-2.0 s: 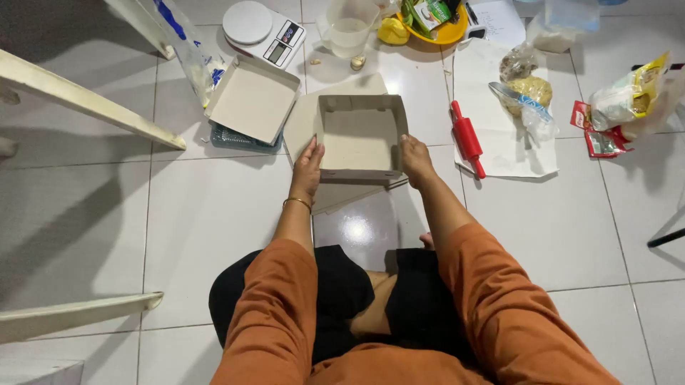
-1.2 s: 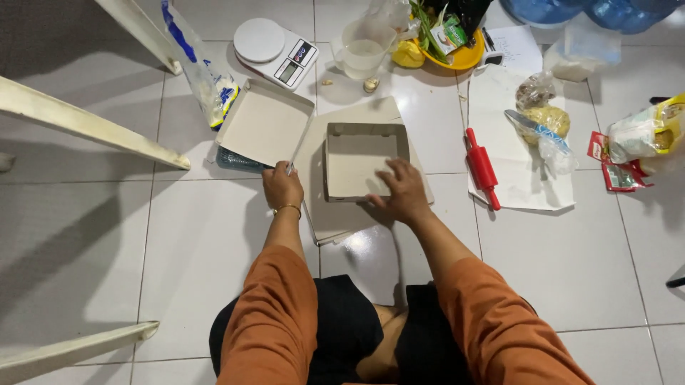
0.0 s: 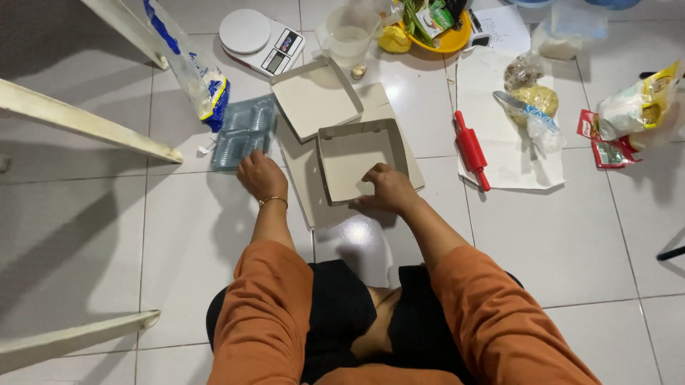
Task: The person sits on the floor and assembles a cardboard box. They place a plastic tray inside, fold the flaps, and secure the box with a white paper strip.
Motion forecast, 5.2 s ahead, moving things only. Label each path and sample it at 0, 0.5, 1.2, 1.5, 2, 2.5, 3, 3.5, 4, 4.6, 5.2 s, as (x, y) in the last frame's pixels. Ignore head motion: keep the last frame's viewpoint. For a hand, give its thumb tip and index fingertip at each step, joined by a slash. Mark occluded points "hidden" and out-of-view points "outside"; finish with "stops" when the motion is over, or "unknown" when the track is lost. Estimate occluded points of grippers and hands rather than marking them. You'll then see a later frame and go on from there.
cardboard box base: (363, 161) (401, 305) stops
stack of bluish plastic trays: (244, 134) (356, 149) (321, 173) (320, 173) (333, 176) (336, 173) (335, 170) (282, 176) (274, 207) stops
clear plastic compartment tray: hidden hidden hidden hidden hidden hidden hidden (341, 159) (371, 134) (341, 149) (350, 152)
left hand: (265, 159)/(262, 157) (345, 192)/(350, 184) (333, 197)/(315, 180) (334, 193)/(317, 180) (345, 205)/(332, 190) (345, 206)/(331, 183) (346, 206)/(332, 184) (300, 204)/(283, 195) (293, 209)/(258, 234) (346, 202)/(329, 184) (348, 204)/(335, 184)
right hand: (360, 200)/(364, 181) (369, 161)/(380, 152) (347, 204)/(357, 197) (339, 217)/(340, 207) (349, 217)/(345, 209) (348, 220)/(343, 210) (353, 211)/(346, 210) (384, 180)/(379, 181) (407, 174)/(402, 168) (346, 212)/(343, 202) (346, 221)/(344, 205)

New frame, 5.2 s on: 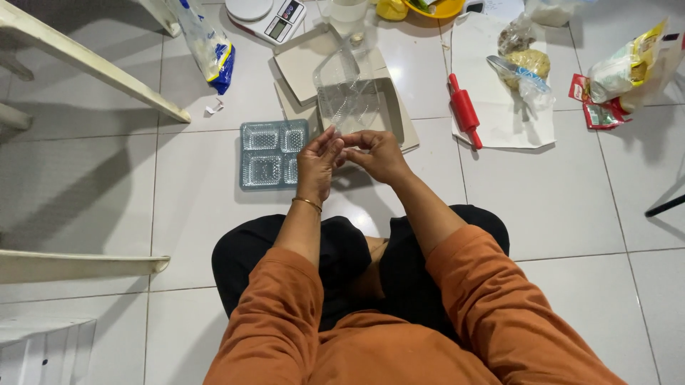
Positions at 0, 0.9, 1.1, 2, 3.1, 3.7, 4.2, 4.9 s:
clear plastic compartment tray: (345, 88) (342, 110) (329, 91) (337, 52) (358, 52) (358, 53) (346, 84) (357, 116)
left hand: (343, 139)/(332, 124) (349, 148)/(330, 117) (350, 142)/(319, 112) (345, 128)/(329, 105) (343, 133)/(339, 116) (344, 128)/(341, 116) (327, 122)/(314, 115) (336, 146)/(330, 142)
right hand: (342, 155)/(340, 140) (349, 136)/(350, 132) (345, 145)/(343, 139) (369, 117)/(358, 110) (347, 146)/(347, 129) (354, 138)/(349, 124) (384, 125)/(374, 124) (391, 142)/(388, 146)

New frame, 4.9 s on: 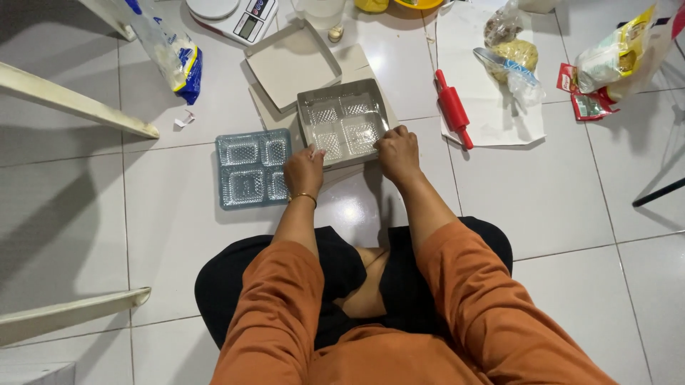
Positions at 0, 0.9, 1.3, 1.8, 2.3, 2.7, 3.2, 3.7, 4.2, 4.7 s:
white cardboard box lid: (293, 65) (293, 65) (293, 65) (293, 65) (293, 65) (295, 61) (286, 1) (353, 90) (352, 113) (348, 115)
clear plastic compartment tray: (344, 126) (345, 127) (345, 124) (346, 123) (344, 122) (343, 118) (356, 134) (356, 134) hidden hidden
left hand: (323, 154)/(315, 149) (340, 169)/(341, 167) (336, 167)/(339, 171) (345, 168)/(343, 158) (288, 116)/(287, 103) (282, 110)/(285, 111) (268, 61)/(269, 62) (312, 129)/(320, 133) (320, 148)/(316, 148) (314, 150)/(313, 151)
right hand: (380, 146)/(377, 150) (356, 163)/(356, 155) (352, 170)/(354, 158) (343, 170)/(355, 149) (340, 145)/(335, 122) (339, 145)/(338, 123) (360, 97)/(364, 86) (396, 105)/(401, 97) (389, 134)/(398, 124) (384, 139)/(392, 127)

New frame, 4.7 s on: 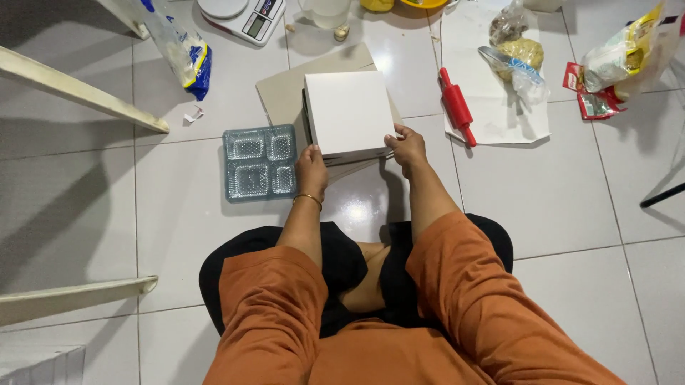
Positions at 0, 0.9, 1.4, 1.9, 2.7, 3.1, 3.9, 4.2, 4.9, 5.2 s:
cardboard box base: (348, 129) (348, 129) (348, 129) (352, 133) (348, 132) (346, 135) (348, 141) (349, 140) (348, 138) (351, 148)
white cardboard box lid: (350, 112) (346, 110) (346, 107) (352, 125) (348, 127) (347, 131) (349, 138) (349, 136) (349, 134) (351, 144)
left hand: (316, 147)/(316, 148) (320, 146)/(306, 146) (320, 145)/(314, 146) (317, 143)/(305, 149) (373, 83)/(370, 93) (376, 77)/(366, 93) (376, 82)/(368, 97) (380, 76)/(367, 93) (385, 66)/(367, 92) (323, 74)/(323, 64)
right hand: (387, 137)/(394, 126) (381, 134)/(389, 121) (381, 133)/(390, 122) (383, 123)/(401, 124) (369, 106)/(373, 96) (372, 109)/(374, 99) (374, 107)/(373, 105) (373, 106)/(372, 103) (373, 109)/(376, 102) (372, 105)/(386, 89)

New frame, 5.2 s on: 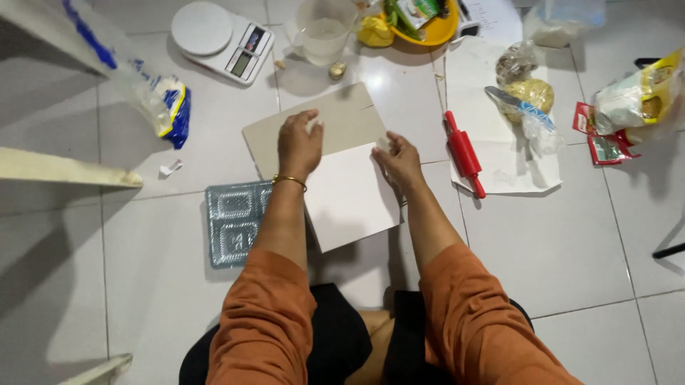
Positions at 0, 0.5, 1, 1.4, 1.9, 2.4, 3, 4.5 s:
cardboard box base: (349, 199) (346, 199) (352, 203) (355, 205) (359, 204) (358, 204) (362, 194) (356, 178)
white cardboard box lid: (349, 196) (352, 195) (356, 198) (360, 200) (363, 199) (361, 199) (362, 190) (358, 187)
left hand: (318, 124)/(318, 112) (295, 174)/(298, 162) (309, 175)/(310, 168) (314, 174)/(316, 169) (312, 174)/(313, 170) (340, 200)/(325, 200) (334, 212)/(317, 198) (336, 215)/(303, 155)
right hand: (372, 152)/(387, 133) (291, 181)/(304, 156) (297, 169)/(307, 164) (303, 169)/(313, 165) (305, 167)/(315, 164) (361, 145)/(372, 134) (396, 181)/(399, 174) (405, 172)/(405, 108)

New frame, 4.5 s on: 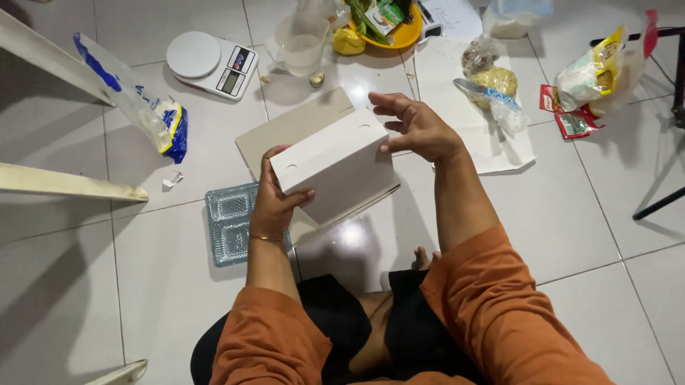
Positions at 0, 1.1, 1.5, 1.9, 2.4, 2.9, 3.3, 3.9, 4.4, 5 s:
cardboard box base: (334, 163) (280, 139) (266, 133) (263, 132) (252, 119) (280, 116) (279, 119) (279, 119) (279, 118) (241, 128)
white cardboard box lid: (336, 169) (336, 140) (265, 126) (261, 125) (249, 111) (277, 105) (277, 109) (277, 109) (277, 110) (238, 121)
flat cardboard sheets: (318, 163) (318, 163) (321, 167) (321, 168) (346, 195) (346, 197) (338, 196) (337, 201) stops
left hand: (322, 199)/(287, 149) (311, 183)/(300, 170) (275, 169)/(268, 179) (271, 167)/(265, 177) (255, 145)/(247, 161) (263, 135)/(266, 151) (291, 174)/(254, 165) (299, 183)/(266, 167) (261, 136)/(251, 154) (233, 160)/(213, 182)
right hand: (379, 154)/(372, 98) (421, 101)/(398, 101) (359, 185)/(391, 151) (371, 183)/(381, 182) (403, 211)/(410, 199) (406, 206)/(412, 197) (388, 203)/(407, 182) (383, 214)/(405, 196) (374, 209)/(404, 192) (380, 205)/(405, 190)

